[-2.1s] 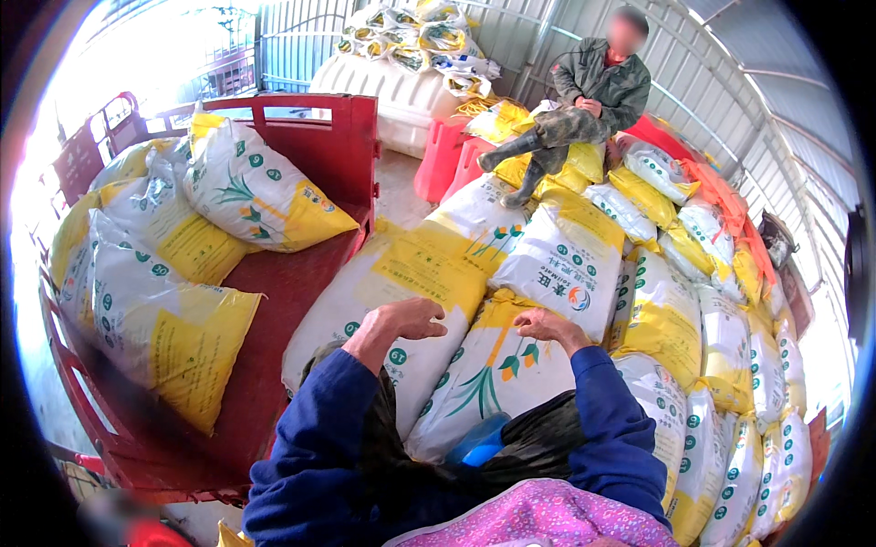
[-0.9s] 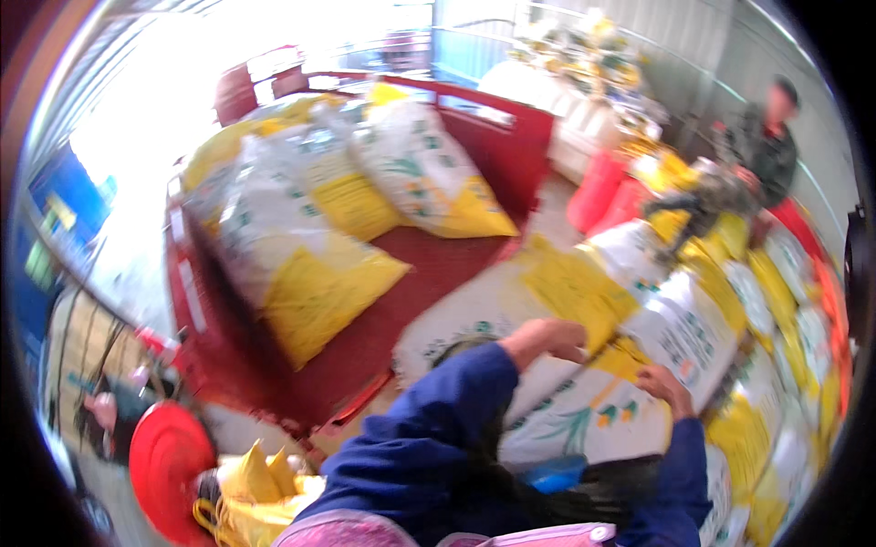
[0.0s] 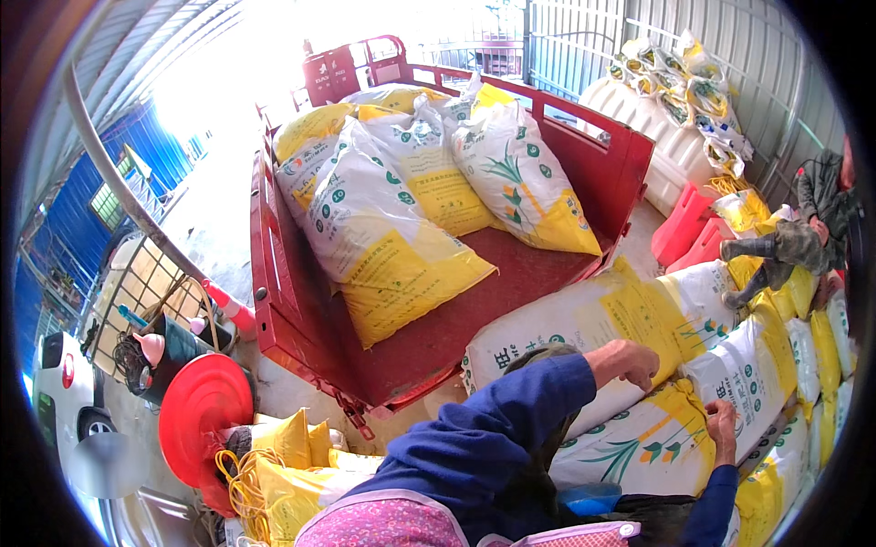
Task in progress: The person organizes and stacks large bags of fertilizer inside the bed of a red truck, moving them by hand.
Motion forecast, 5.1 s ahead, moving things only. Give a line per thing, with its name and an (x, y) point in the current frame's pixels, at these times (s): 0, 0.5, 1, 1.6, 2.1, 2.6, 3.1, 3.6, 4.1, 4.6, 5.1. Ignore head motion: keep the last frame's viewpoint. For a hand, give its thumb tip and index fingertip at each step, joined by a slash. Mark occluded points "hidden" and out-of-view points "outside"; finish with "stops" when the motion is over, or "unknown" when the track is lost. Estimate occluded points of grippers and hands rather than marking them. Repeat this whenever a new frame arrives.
right hand: (704, 410)/(709, 407) (697, 417)/(701, 408) (711, 400)/(712, 396) (725, 382)/(732, 363) (721, 389)/(726, 371) (709, 401)/(707, 385) (712, 403)/(711, 387) (697, 410)/(696, 400) (692, 414)/(691, 405) stops

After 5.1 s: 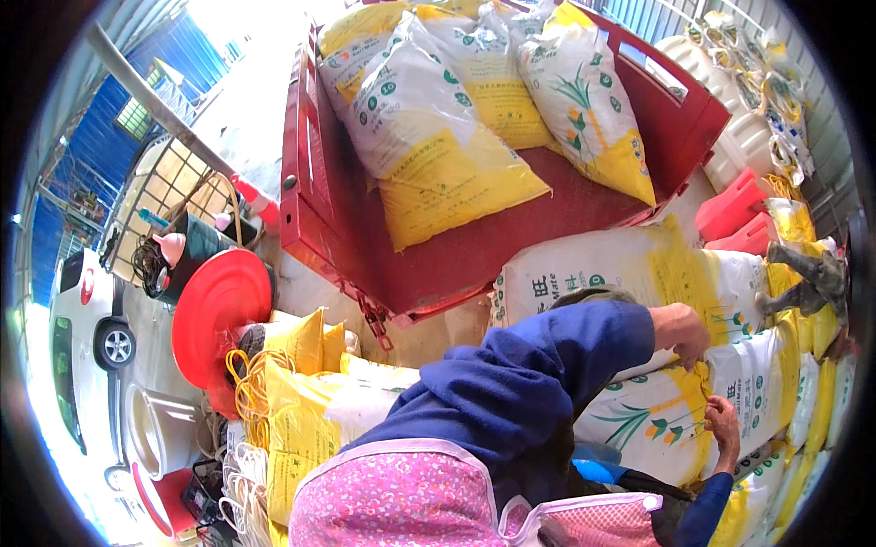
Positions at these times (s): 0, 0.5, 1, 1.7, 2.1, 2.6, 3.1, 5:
left hand: (686, 375)/(688, 361) (690, 373)/(692, 360) (686, 375)/(688, 359) (686, 370)/(677, 358) (680, 371)/(677, 354) (681, 372)/(673, 355) (678, 371)/(671, 355) (676, 364)/(683, 355)
right hand: (711, 409)/(710, 401) (709, 409)/(710, 401) (710, 410)/(710, 401) (711, 412)/(710, 404) (710, 412)/(709, 405) (710, 413)/(710, 406) (709, 414)/(708, 407) (719, 370)/(712, 375)

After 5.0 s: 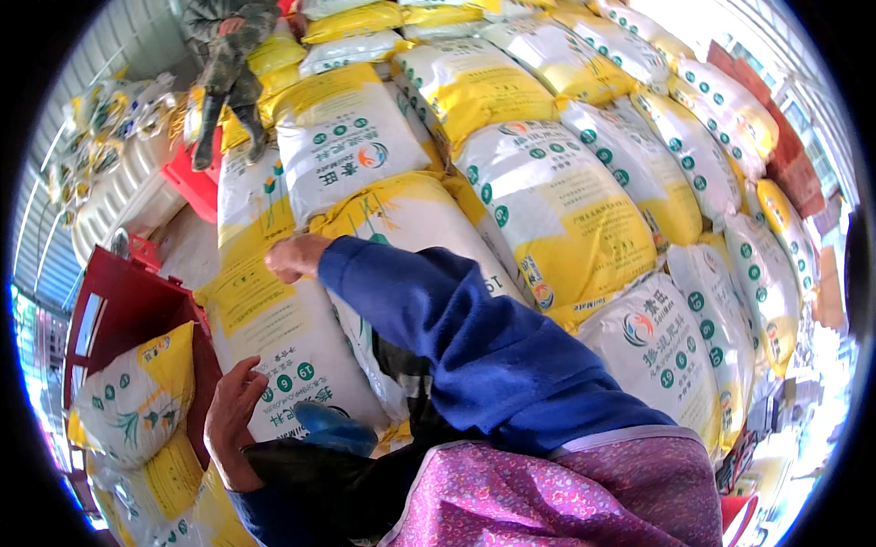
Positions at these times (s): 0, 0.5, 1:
left hand: (264, 384)/(259, 365) (260, 392)/(255, 374) (343, 400)/(334, 382)
right hand: (273, 271)/(283, 272) (252, 275)/(263, 277) (340, 217)/(336, 216)

